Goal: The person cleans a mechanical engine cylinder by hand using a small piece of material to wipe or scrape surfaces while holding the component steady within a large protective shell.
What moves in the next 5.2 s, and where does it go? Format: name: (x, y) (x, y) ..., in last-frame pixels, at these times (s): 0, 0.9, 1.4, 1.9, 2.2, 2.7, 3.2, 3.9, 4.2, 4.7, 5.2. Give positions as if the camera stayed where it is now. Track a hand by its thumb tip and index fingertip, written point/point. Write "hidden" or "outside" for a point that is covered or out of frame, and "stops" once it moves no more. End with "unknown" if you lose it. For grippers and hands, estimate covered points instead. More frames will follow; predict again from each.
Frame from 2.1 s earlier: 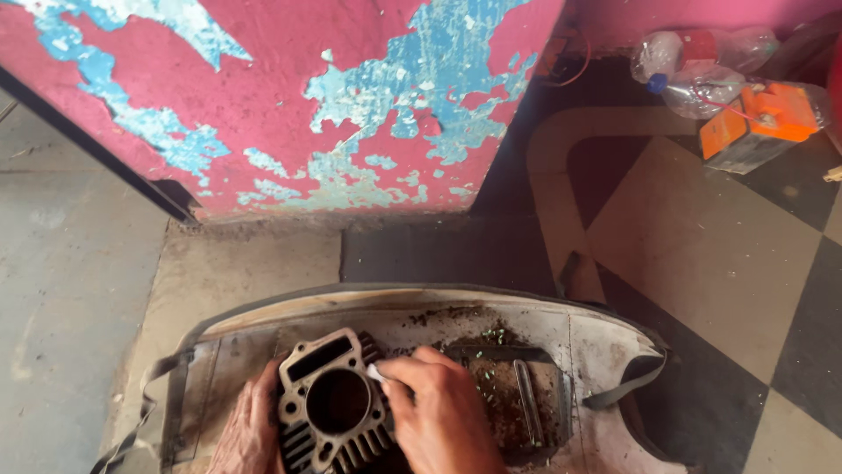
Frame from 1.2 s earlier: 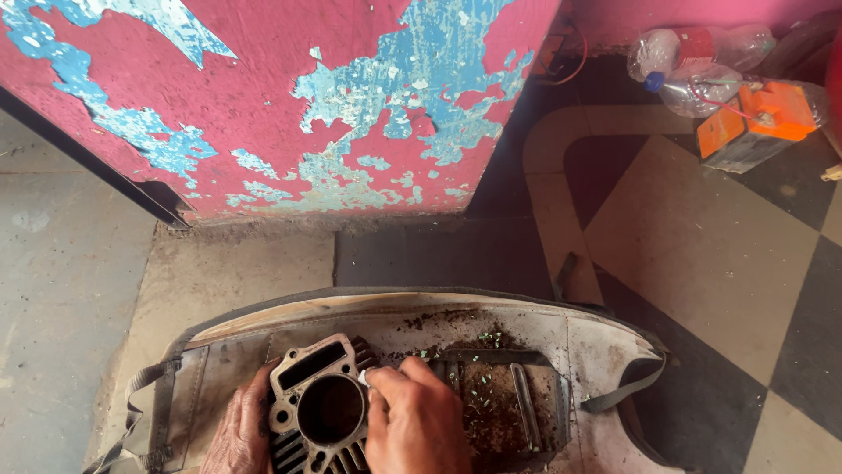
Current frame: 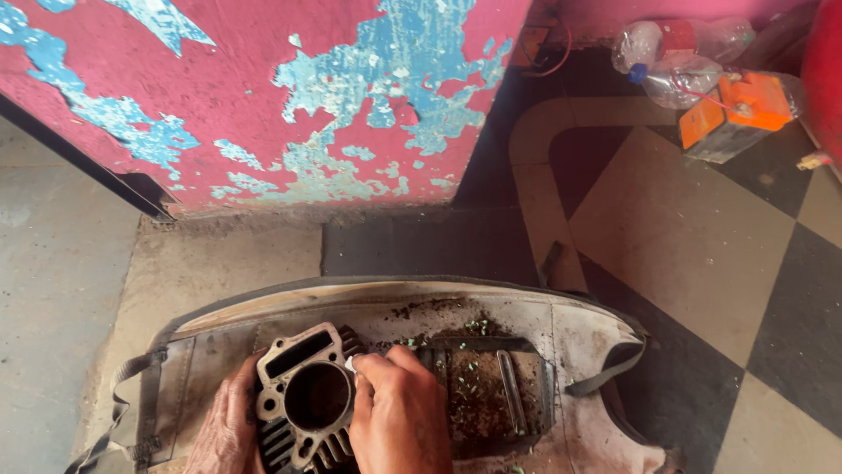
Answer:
finned metal engine cylinder: (316, 400) (317, 401) (319, 406) (319, 402) (323, 401) (323, 400) (325, 396) stops
flat white scraper blade: (353, 363) (350, 359) (346, 362) (339, 356) (340, 356) (336, 348) (345, 336) (335, 322) (336, 323) (342, 319) (350, 315)
left hand: (274, 413)/(255, 352) (275, 415)/(255, 353) (285, 418)/(258, 355) (331, 467)/(256, 347) (328, 468)/(261, 345) outside/(264, 346) outside/(265, 345) outside/(266, 343) outside/(268, 343) outside/(267, 339) outside/(263, 342)
right hand: (361, 380)/(355, 355) (355, 377)/(351, 357) (355, 375)/(350, 350) (347, 364)/(343, 357) (351, 360)/(348, 347) (347, 356)/(344, 342) (357, 346)/(351, 324) (346, 327)/(346, 315) (343, 324)/(341, 311) (348, 320)/(348, 303) (357, 318)/(356, 303)

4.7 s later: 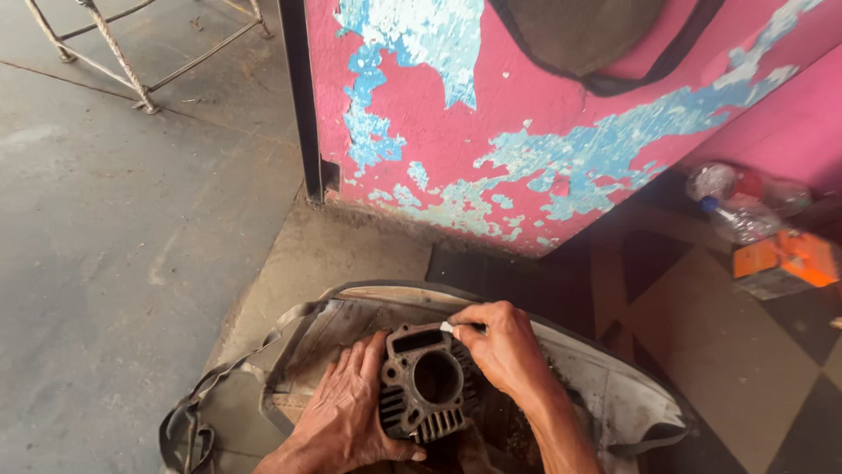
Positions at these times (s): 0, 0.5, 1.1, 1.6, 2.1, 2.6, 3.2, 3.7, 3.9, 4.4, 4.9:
flat white scraper blade: (449, 328) (450, 327) (500, 329) (499, 327) (488, 320) (480, 316) stops
right hand: (456, 330)/(454, 317) (458, 330)/(456, 318) (499, 339)/(491, 323) (496, 325)/(492, 331) (482, 315)/(479, 314) (469, 311)/(478, 308) (461, 310)/(473, 311) (469, 312)/(480, 320) (468, 311)/(479, 317) stops

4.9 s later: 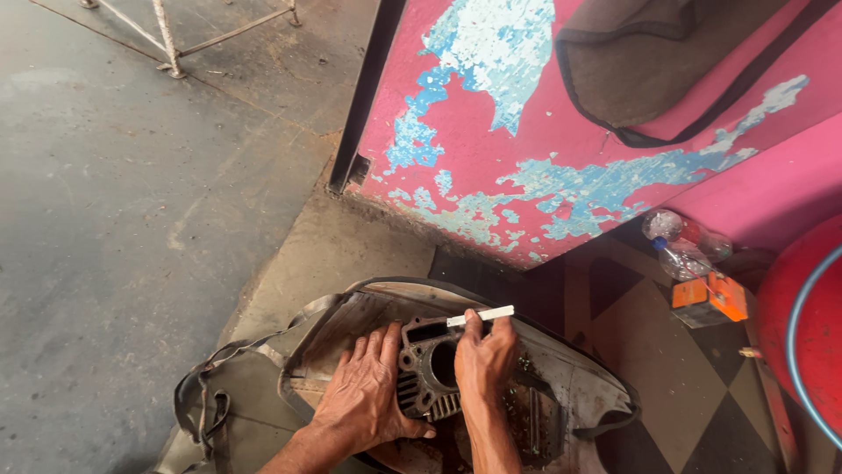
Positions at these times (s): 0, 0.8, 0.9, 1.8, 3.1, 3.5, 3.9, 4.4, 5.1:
flat white scraper blade: (480, 316) (487, 318) (473, 314) (470, 308) stops
right hand: (471, 309)/(483, 312) (478, 317)/(483, 319) (465, 306)/(471, 303) (458, 311)/(467, 314) (453, 308)/(467, 312) (456, 307)/(466, 306) (453, 307)/(458, 306) (456, 305)/(461, 299) (454, 305)/(454, 305)

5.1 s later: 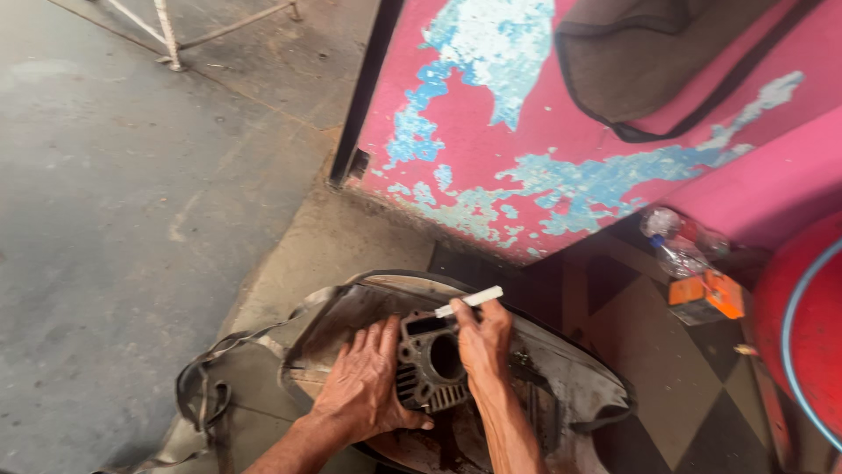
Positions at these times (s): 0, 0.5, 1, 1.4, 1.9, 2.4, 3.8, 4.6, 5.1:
flat white scraper blade: (470, 302) (471, 301) (466, 301) (464, 302) (463, 303) (455, 299) (457, 300) (452, 300) (488, 312)
right hand: (455, 301)/(455, 302) (456, 300)/(456, 298) (452, 300)/(455, 294) (447, 302)/(452, 296) (448, 301)/(451, 294) (442, 301)/(450, 300) (442, 301)/(446, 296) (437, 302)/(440, 302) (475, 308)/(475, 316)

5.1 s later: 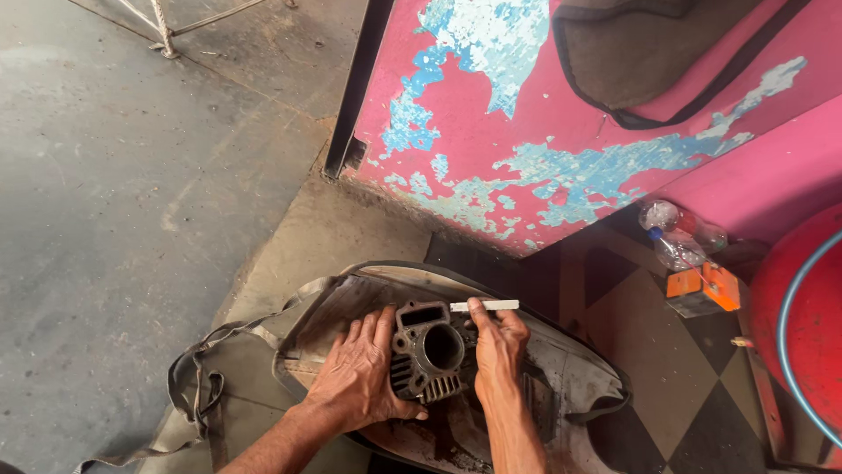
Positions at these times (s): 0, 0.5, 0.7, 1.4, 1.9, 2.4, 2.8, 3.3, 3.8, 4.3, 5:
flat white scraper blade: (484, 305) (464, 296) (470, 297) (447, 290) (448, 296) (441, 295) (442, 293) (435, 293) (445, 297) (428, 307) (425, 302)
right hand: (471, 302)/(472, 309) (449, 297)/(454, 295) (454, 296)/(460, 291) (434, 292)/(444, 293) (435, 295)/(443, 297) (426, 294)/(435, 287) (428, 293)/(434, 291) (422, 296)/(430, 295) (433, 300)/(439, 300) (415, 314)/(420, 308) (411, 312)/(417, 303)

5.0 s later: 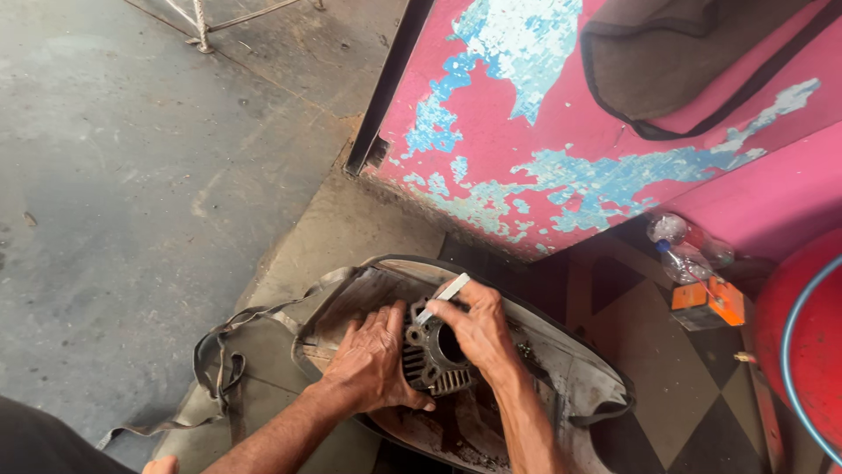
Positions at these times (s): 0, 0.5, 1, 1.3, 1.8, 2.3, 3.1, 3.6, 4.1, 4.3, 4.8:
finned metal engine cylinder: (441, 349) (442, 351) (440, 351) (445, 369) (445, 369) (445, 369) (449, 352) (451, 350) (440, 338) (442, 334) (435, 322)
flat white scraper blade: (443, 298) (435, 302) (510, 338) (503, 417) (486, 402) (485, 391) (458, 390) (507, 376) hidden hidden hidden
left hand: (428, 414)/(398, 299) (428, 414)/(401, 300) (407, 413)/(394, 303) (381, 350)/(369, 330) (381, 383)/(375, 336) (402, 398)/(391, 341) (397, 385)/(391, 334) (434, 398)/(397, 298) (432, 400)/(405, 290) (445, 394)/(412, 287) (406, 304)/(394, 274)
right hand: (430, 307)/(435, 298) (423, 308)/(426, 303) (498, 339)/(502, 340) (500, 412)/(498, 420) (494, 401)/(494, 399) (496, 403)/(496, 383) (465, 413)/(462, 386) (511, 393)/(511, 378) (464, 362)/(472, 335) (472, 350)/(462, 329) (468, 307)/(473, 288)

